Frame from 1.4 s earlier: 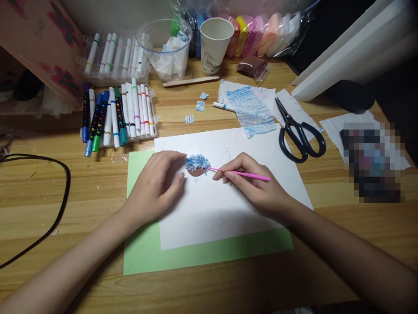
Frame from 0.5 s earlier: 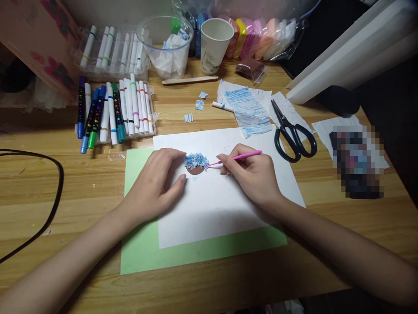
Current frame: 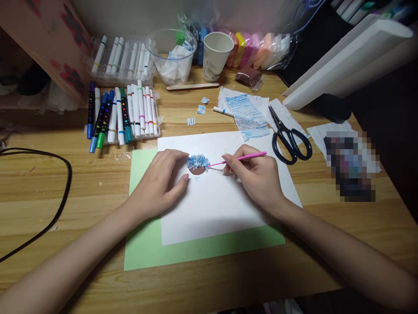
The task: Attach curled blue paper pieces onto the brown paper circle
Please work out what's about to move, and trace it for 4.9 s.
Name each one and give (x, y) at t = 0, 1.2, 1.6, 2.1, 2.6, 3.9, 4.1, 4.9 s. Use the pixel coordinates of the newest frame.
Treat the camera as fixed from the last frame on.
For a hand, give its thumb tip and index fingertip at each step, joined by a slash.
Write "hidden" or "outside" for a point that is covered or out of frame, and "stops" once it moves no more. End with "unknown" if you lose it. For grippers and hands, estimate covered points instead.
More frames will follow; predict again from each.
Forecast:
pink craft tool: (238, 159) (250, 155) (249, 155) (249, 154) (244, 159) (207, 182) (207, 183) (212, 186)
small blue-striped paper piece: (191, 121) (191, 121) (191, 121) (191, 122) (183, 173) (180, 176) (180, 176) (187, 168)
left hand: (186, 176)/(190, 159) (190, 122)/(190, 127) (180, 144)/(179, 147) (187, 118)/(184, 121) (181, 167)/(181, 169) (178, 178)/(183, 173) (178, 178)/(184, 172) (183, 169)/(186, 162)
right hand: (224, 156)/(230, 170) (244, 150)/(242, 162) (243, 149)/(241, 162) (243, 148)/(241, 159) (235, 156)/(235, 165) (199, 180)/(192, 180) (198, 182)/(192, 181) (202, 181)/(196, 182)

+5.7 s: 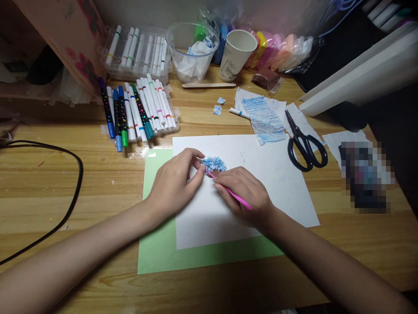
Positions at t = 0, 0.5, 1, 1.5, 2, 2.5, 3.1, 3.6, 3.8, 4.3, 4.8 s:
pink craft tool: (229, 191) (232, 187) (226, 174) (227, 161) (227, 169) (224, 156) (226, 144) (223, 156) (223, 157) (238, 153) (224, 162)
left hand: (200, 168)/(203, 160) (194, 165)/(197, 159) (195, 165)/(198, 160) (195, 168)/(200, 162) (195, 167)/(200, 161) (199, 174)/(204, 166) (198, 176)/(208, 171) (195, 174)/(206, 171) (195, 174)/(205, 170) (191, 170)/(201, 170) (189, 168)/(198, 167)
right hand: (218, 186)/(212, 187) (218, 182)/(213, 182) (210, 172)/(219, 181) (210, 162)/(217, 170) (214, 172)/(217, 174) (209, 156)/(225, 169) (211, 147)/(225, 161) (213, 163)/(214, 165) (211, 162)/(217, 167) (220, 160)/(226, 163) (212, 165)/(217, 170)

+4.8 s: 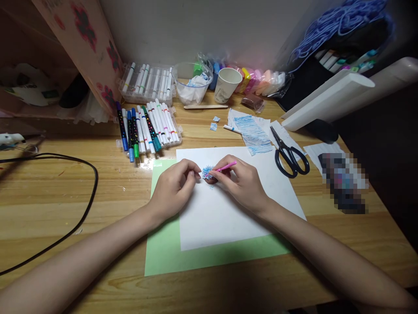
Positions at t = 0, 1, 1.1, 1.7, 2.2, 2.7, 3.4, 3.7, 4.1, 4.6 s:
pink craft tool: (221, 169) (223, 159) (223, 159) (221, 161) (224, 161) (218, 163) (240, 159) (249, 156) (255, 149) (253, 149)
left hand: (193, 174)/(200, 174) (197, 180)/(207, 178) (197, 180)/(207, 178) (197, 181)/(206, 179) (197, 181)/(206, 179) (194, 176)/(198, 176) (202, 177)/(199, 180) (200, 172)/(200, 176) (213, 122)/(209, 121) (209, 126)/(208, 127)
right hand: (211, 172)/(216, 176) (209, 161)/(221, 170) (210, 160)/(222, 169) (210, 164)/(214, 172) (214, 165)/(216, 172) (208, 169)/(214, 174) (227, 160)/(228, 167) (242, 155)/(242, 162) (250, 143)/(248, 153) (251, 143)/(246, 154)

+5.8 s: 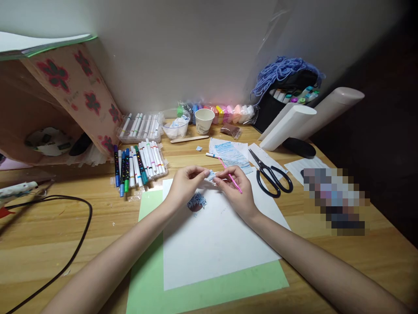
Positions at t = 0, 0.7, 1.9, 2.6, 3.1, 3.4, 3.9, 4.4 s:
left hand: (212, 172)/(210, 174) (204, 176)/(207, 175) (211, 178)/(210, 184) (217, 181)/(212, 183) (215, 178)/(212, 180) (215, 180)/(210, 176) (212, 178)/(207, 177) (209, 174)/(209, 177)

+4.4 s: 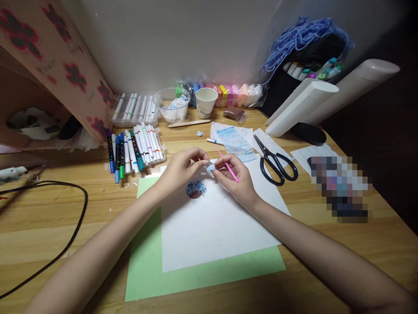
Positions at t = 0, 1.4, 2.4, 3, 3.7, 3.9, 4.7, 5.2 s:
pink craft tool: (227, 165) (231, 164) (229, 165) (235, 162) (233, 163) (231, 164) (241, 170) (242, 172)
small blue-striped paper piece: (211, 167) (212, 165) (214, 165) (216, 182) (218, 178) (217, 177) (222, 181) (222, 183)
left hand: (209, 160)/(209, 163) (210, 165)/(209, 160) (214, 165)/(213, 171) (212, 173)/(211, 174) (211, 176)/(213, 177) (209, 175)/(212, 176) (217, 177)/(218, 176) (218, 177)/(219, 178)
right hand: (213, 170)/(217, 165) (216, 167)/(220, 164) (215, 169)/(217, 168) (221, 166)/(223, 165) (220, 174)/(224, 170) (219, 176)/(224, 171) (225, 181)/(231, 182) (225, 182)/(231, 184)

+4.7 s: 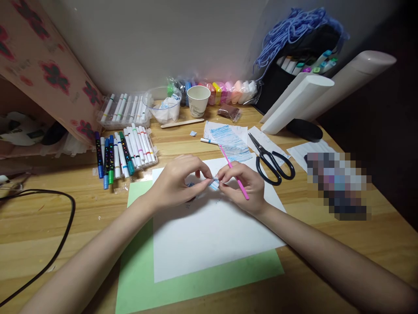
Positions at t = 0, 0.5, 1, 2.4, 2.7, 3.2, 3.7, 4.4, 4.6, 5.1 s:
pink craft tool: (234, 172) (235, 174) (233, 170) (230, 169) (233, 168) (237, 157) (226, 185) (221, 214) (223, 214) (218, 212)
small blue-striped paper piece: (214, 184) (214, 186) (212, 181) (211, 181) (210, 177) (193, 163) (190, 206) (194, 210) (195, 206) (193, 201)
left hand: (209, 180)/(210, 179) (210, 180)/(211, 181) (209, 181)/(209, 182) (207, 181)/(204, 182) (203, 177)/(200, 176) (190, 166)/(185, 161) (181, 205)/(185, 197) (187, 206)/(195, 199) (188, 203)/(195, 194) (185, 200)/(192, 189)
right hand: (218, 183)/(224, 185) (218, 185)/(224, 187) (216, 184)/(224, 180) (215, 184)/(225, 177) (215, 179)/(227, 173) (220, 163)/(225, 158) (226, 182)/(209, 184) (216, 215)/(210, 222) (218, 214)/(212, 222) (214, 212)/(208, 219)

